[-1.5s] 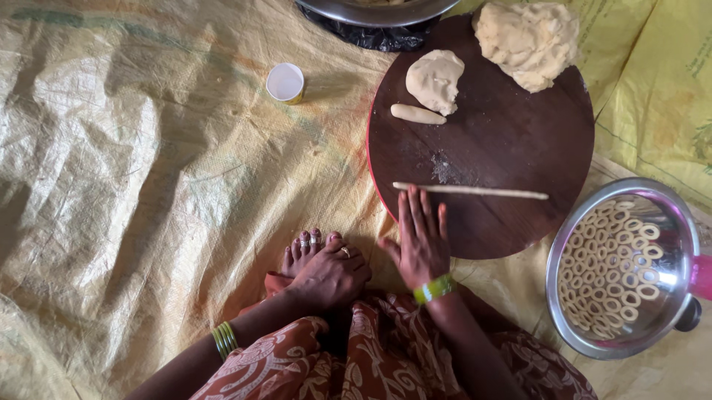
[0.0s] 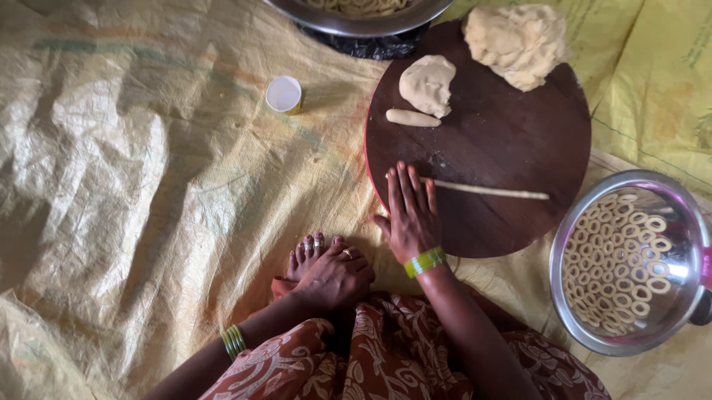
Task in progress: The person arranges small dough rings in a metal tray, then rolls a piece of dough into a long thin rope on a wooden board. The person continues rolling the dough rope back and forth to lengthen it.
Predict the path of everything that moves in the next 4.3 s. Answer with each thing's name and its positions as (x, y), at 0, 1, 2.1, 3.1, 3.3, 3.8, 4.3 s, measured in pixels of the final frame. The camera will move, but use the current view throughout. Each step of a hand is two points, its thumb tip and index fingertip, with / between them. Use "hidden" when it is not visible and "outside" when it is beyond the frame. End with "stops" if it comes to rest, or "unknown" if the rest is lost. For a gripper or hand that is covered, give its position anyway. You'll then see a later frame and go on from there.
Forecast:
long thin dough rope: (468, 188) (469, 162) (478, 152) (471, 180) (469, 183) (478, 165) (476, 179)
left hand: (361, 289)/(363, 280) (352, 276)/(368, 260) (358, 279)/(369, 265) (369, 283)/(369, 271) (365, 285)/(363, 273) (356, 276)/(369, 264) (364, 279)/(372, 269)
right hand: (369, 217)/(395, 170) (364, 240)/(388, 189) (369, 184)/(396, 135) (382, 246)/(404, 199) (394, 254)/(418, 208) (397, 194)/(425, 150) (396, 212)/(424, 168)

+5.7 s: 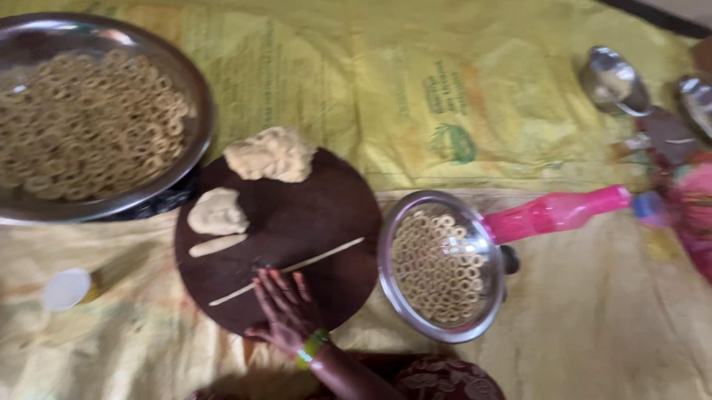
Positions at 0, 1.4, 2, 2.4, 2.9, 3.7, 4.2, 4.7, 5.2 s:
long thin dough rope: (289, 269) (316, 289) (319, 285) (308, 267) (313, 268) (307, 264) (315, 283) (308, 271) (308, 284)
left hand: (320, 331)/(318, 321) outside outside outside outside outside outside outside outside/(250, 380)
right hand: (247, 333)/(259, 277) (278, 350)/(286, 296) (287, 349)/(295, 296) (282, 320)/(303, 270) (274, 322)/(288, 272) (269, 300)/(282, 254) (278, 339)/(290, 287) (266, 333)/(273, 278) (268, 356)/(277, 300)

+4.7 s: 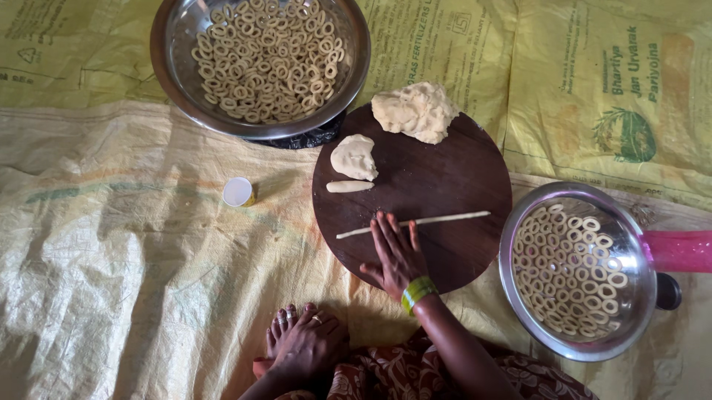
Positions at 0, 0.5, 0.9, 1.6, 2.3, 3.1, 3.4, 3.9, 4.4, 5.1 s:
long thin dough rope: (413, 222) (411, 235) (406, 231) (405, 226) (401, 206) (403, 217) (405, 218) (408, 221) (408, 237) (404, 221)
left hand: (342, 347)/(341, 327) (333, 323)/(338, 303) (338, 249)/(334, 229) (333, 234)/(330, 226) (343, 292)/(344, 260) (345, 301)/(347, 276) (343, 301)/(347, 275) (340, 299)/(345, 277) (336, 300)/(343, 277) (338, 299)/(347, 287)
right hand: (361, 267)/(377, 220) (360, 287)/(378, 241) (372, 281)/(396, 245) (425, 222)/(471, 210) (404, 189)/(438, 157) (372, 265)/(396, 222) (379, 260)/(412, 226) (370, 246)/(391, 207) (384, 271)/(408, 231) (390, 251)/(413, 212)

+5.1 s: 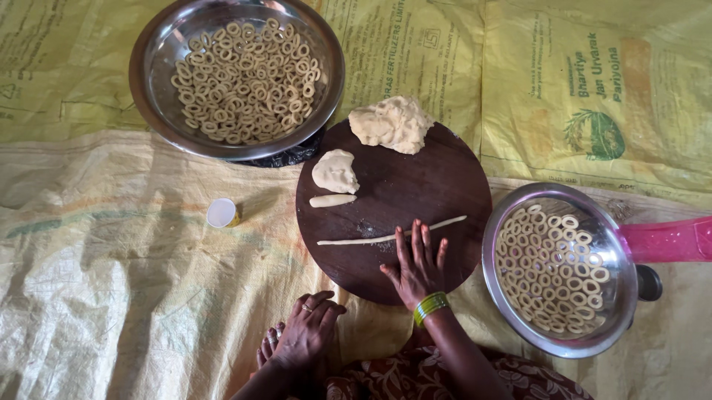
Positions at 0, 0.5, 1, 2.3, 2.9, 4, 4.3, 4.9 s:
long thin dough rope: (393, 237) (394, 251) (393, 246) (394, 251) (396, 249) (393, 236) (400, 257) (403, 254)
left hand: (331, 318)/(339, 306) (331, 325)/(339, 311) (331, 324)/(338, 313) (331, 327)/(338, 316) (335, 325)/(339, 313) (338, 329)/(345, 317) (341, 326)/(344, 316) (337, 337)/(347, 318)
right hand: (380, 267)/(400, 227) (389, 277)/(404, 247) (384, 279)/(403, 240) (384, 267)/(399, 237) (389, 269)/(403, 243) (377, 253)/(396, 215) (384, 297)/(404, 257) (374, 300)/(392, 257)

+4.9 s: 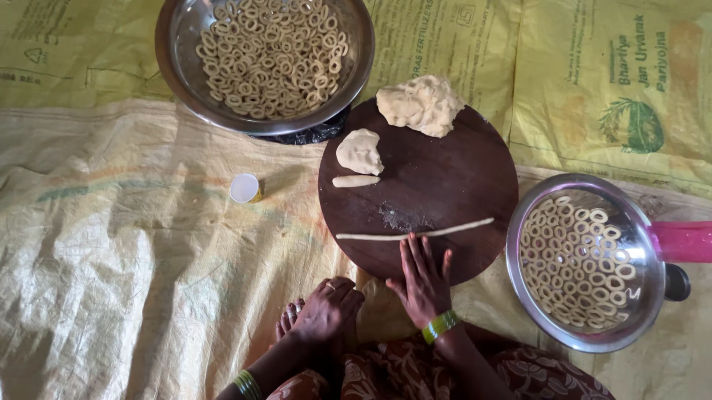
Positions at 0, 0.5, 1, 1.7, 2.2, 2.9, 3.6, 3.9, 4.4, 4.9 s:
long thin dough rope: (416, 234) (411, 216) (415, 217) (409, 216) (413, 232) (409, 214) (409, 218) (420, 238) (416, 230) (407, 224)
left hand: (346, 313)/(357, 295) (371, 351)/(375, 335) (373, 351)/(377, 335) (368, 349)/(371, 334) (363, 352)/(369, 337) (356, 343)/(363, 326) (367, 340)/(370, 319) (353, 257)/(351, 227) (340, 223)/(350, 208) (370, 225)/(377, 212)
right hand: (385, 278)/(405, 237) (375, 249)/(395, 208) (383, 242)/(406, 202) (393, 242)/(418, 203) (390, 279)/(416, 238) (378, 246)/(405, 207) (392, 247)/(421, 208) (404, 274)/(435, 238) (407, 267)/(437, 233) (400, 265)/(425, 232)

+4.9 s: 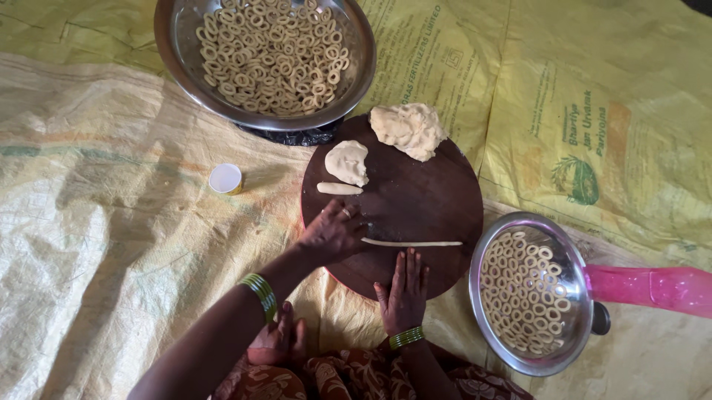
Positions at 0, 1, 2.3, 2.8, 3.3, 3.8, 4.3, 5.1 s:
long thin dough rope: (386, 243) (373, 237) (370, 248) (372, 236) (357, 256) (358, 261) (361, 255) (367, 239)
left hand: (351, 239)/(359, 228) (317, 337)/(330, 323) (316, 336)/(326, 323) (311, 336)/(325, 322) (313, 357)/(323, 343) (301, 342)/(315, 333) (301, 348)/(306, 332) (292, 338)/(304, 319)
right hand: (373, 282)/(402, 253) (386, 268)/(412, 236) (381, 305)/(408, 268) (382, 266)/(410, 233) (391, 307)/(421, 271) (379, 305)/(408, 272) (382, 298)/(411, 262) (393, 266)/(427, 236)

